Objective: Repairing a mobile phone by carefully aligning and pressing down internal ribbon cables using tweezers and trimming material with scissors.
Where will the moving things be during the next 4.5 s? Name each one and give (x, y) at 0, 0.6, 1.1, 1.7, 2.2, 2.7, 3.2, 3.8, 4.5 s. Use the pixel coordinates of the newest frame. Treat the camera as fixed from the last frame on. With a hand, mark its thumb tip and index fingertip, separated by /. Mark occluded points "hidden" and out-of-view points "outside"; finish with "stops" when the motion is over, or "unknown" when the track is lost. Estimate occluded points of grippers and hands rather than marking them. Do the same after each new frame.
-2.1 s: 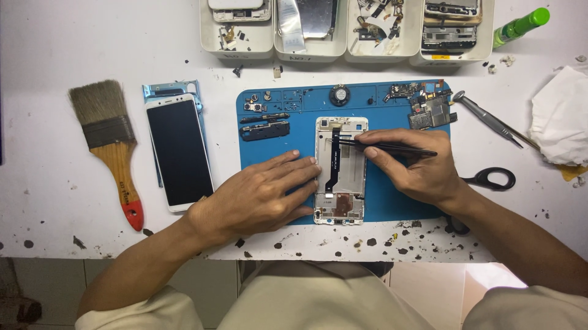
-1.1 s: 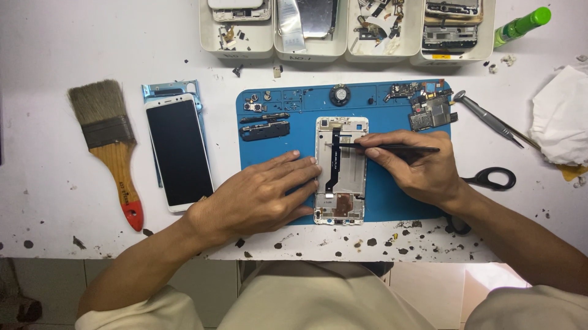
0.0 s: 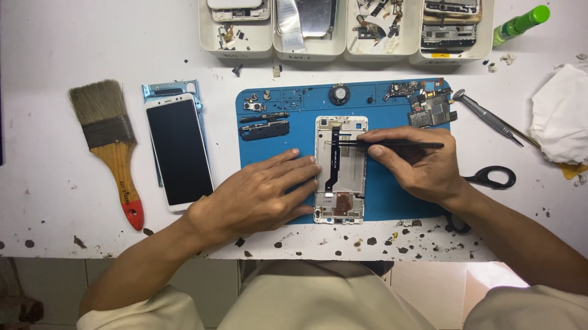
black tweezers: (387, 143) (386, 142) (383, 143) (383, 147) (384, 142) (383, 145) (383, 145) (403, 137) (403, 153)
left hand: (314, 210)/(318, 186) (314, 210)/(318, 187) (314, 210)/(320, 185) (314, 209)/(319, 186) (313, 209)/(319, 185) (313, 208)/(318, 185) (314, 208)/(319, 185) (319, 202)/(321, 183) (334, 185)/(334, 161)
right hand: (372, 146)/(367, 138) (372, 145)/(367, 135) (367, 145)/(362, 138) (370, 148)/(364, 142) (370, 145)/(365, 136) (368, 146)/(362, 139) (369, 146)/(363, 141) (380, 142)/(374, 135) (387, 158)/(374, 153)

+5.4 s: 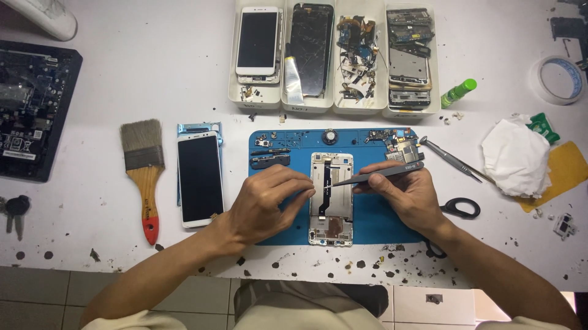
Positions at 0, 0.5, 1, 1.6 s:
black tweezers: (379, 174) (403, 157) (523, 119) (548, 120)
left hand: (311, 192)/(314, 189) (299, 190)/(300, 188) (416, 111)/(407, 122) (455, 109)/(441, 113)
right hand: (370, 177)/(360, 174) (395, 159)/(383, 155) (530, 117)/(519, 112) (561, 120)/(550, 114)

